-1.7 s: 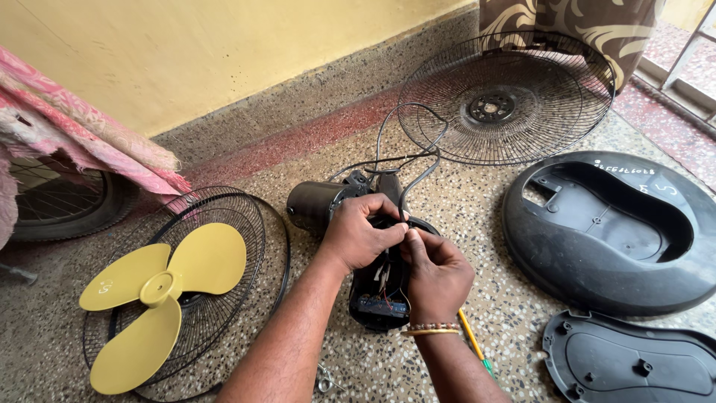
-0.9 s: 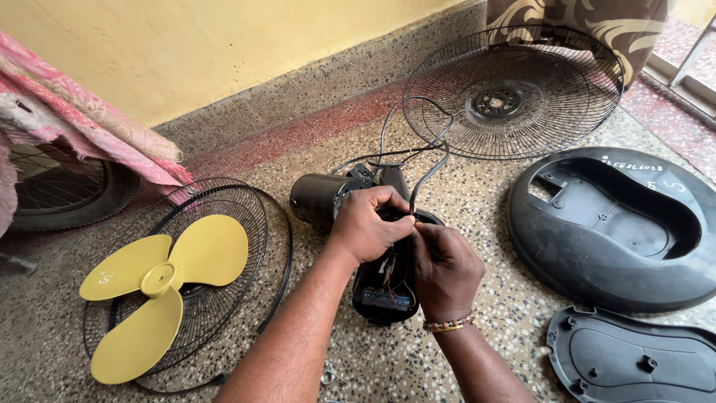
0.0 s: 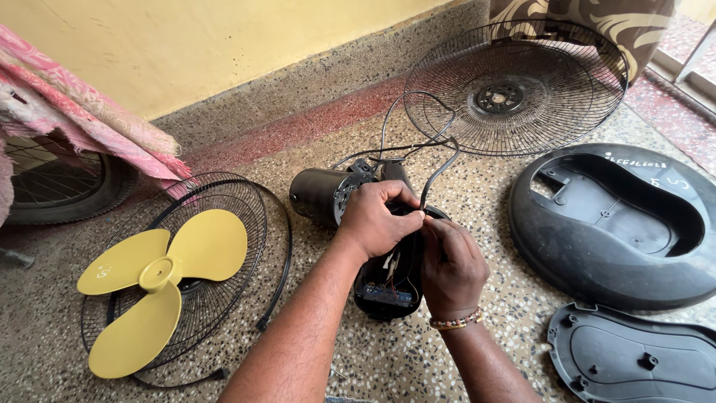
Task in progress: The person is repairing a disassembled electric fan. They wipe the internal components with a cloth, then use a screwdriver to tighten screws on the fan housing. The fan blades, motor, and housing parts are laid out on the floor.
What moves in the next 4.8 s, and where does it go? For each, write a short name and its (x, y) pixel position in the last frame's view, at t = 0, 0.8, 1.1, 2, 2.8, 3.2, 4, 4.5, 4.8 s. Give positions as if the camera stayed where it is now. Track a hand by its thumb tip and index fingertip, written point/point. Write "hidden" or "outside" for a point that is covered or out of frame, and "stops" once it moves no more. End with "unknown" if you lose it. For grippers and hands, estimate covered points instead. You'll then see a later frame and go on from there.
yellow screwdriver with green handle: (478, 331) (478, 331) (478, 331) (478, 331) (512, 278) (507, 303) (495, 302) stops
black fan body with motor and cord: (383, 242) (383, 241) (384, 241) (386, 237) (389, 234) (386, 240) (399, 238) stops
left hand: (422, 214)/(416, 206) (423, 216)/(417, 207) (423, 217)/(417, 207) (418, 216)/(410, 207) (422, 213)/(416, 202) (424, 211)/(418, 202) (438, 216)/(433, 206) stops
right hand: (426, 226)/(430, 220) (427, 226)/(433, 225) (427, 225)/(435, 226) (465, 314)/(499, 308) (522, 303)/(533, 304) (515, 338)/(529, 323) (507, 336)/(519, 321) stops

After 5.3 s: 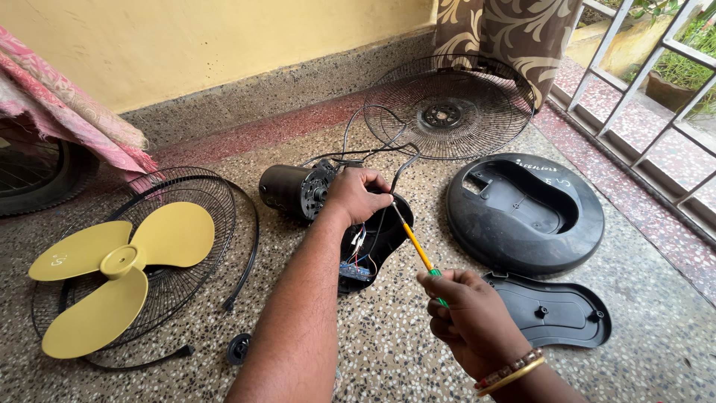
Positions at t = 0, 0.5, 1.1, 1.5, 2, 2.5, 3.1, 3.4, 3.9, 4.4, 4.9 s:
yellow screwdriver with green handle: (424, 257) (418, 258) (420, 256) (436, 247) (441, 243) (444, 244) (445, 249) (435, 276) (429, 276) (430, 276) (434, 273)
left hand: (389, 202)/(386, 193) (389, 200)/(386, 191) (388, 201)/(385, 191) (388, 200)/(384, 192) (396, 199)/(393, 191) (399, 202)/(396, 193) (403, 206)/(403, 197) (396, 226)/(402, 221) (391, 204)/(391, 201) (385, 205)/(382, 205) (385, 206)/(382, 206)
right hand: (426, 277)/(434, 279) (419, 278)/(428, 287) (425, 272)/(432, 282) (448, 263)/(456, 268) (451, 263)/(453, 257) (452, 261)/(460, 253) (453, 256)/(457, 265) (438, 284)/(451, 282) (431, 294)/(441, 289) (432, 291)/(442, 296) (439, 283)/(445, 290)

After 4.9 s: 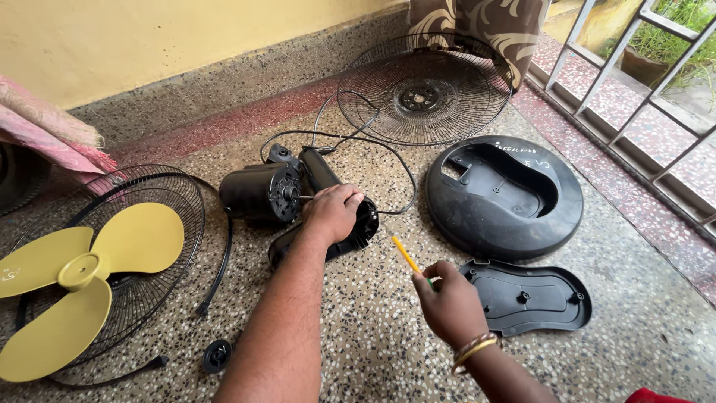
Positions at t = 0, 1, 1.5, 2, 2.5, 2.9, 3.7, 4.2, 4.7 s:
right hand: (418, 274)/(425, 280) (414, 274)/(422, 276) (412, 272)/(421, 274) (403, 274)/(412, 281) (404, 286)/(418, 290) (406, 277)/(417, 290) (413, 271)/(420, 288) (406, 277)/(417, 290) (408, 276)/(420, 286)

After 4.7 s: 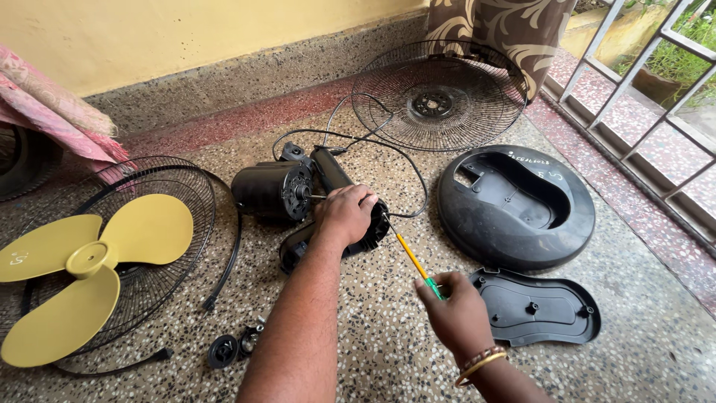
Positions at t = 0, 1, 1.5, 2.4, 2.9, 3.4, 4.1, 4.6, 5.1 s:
right hand: (420, 282)/(431, 293) (421, 273)/(421, 289) (424, 278)/(422, 289) (427, 274)/(432, 295) (432, 286)/(440, 285) stops

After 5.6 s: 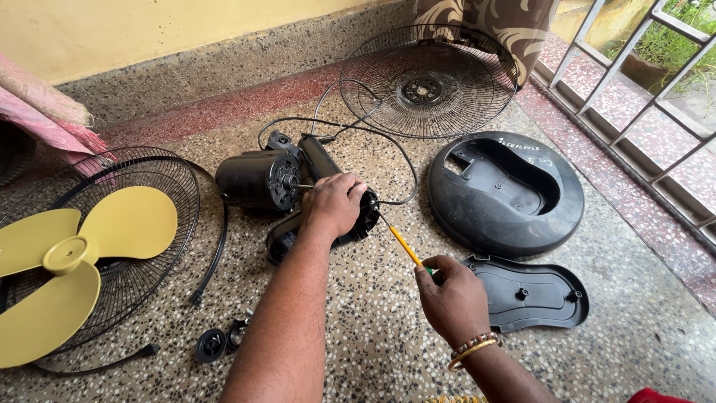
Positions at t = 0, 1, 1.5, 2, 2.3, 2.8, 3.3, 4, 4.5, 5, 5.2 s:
right hand: (420, 269)/(426, 268) (415, 273)/(417, 287) (420, 269)/(415, 287) (416, 270)/(412, 290) (424, 270)/(438, 276) (422, 275)/(431, 283) (423, 269)/(431, 278) (425, 272)/(438, 286) (422, 277)/(433, 286) (425, 269)/(441, 280) (418, 269)/(415, 287)

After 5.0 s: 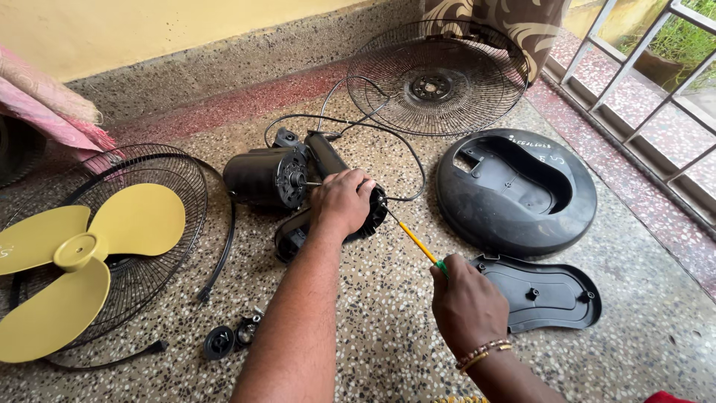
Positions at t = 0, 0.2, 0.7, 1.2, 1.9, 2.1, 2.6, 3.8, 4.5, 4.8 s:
right hand: (433, 269)/(449, 281) (426, 269)/(423, 287) (429, 267)/(426, 281) (421, 271)/(423, 283) (432, 261)/(425, 274) (431, 265)/(441, 269) (433, 261)/(431, 272) (433, 263)/(422, 276) (426, 266)/(430, 275) (425, 262)/(432, 266)

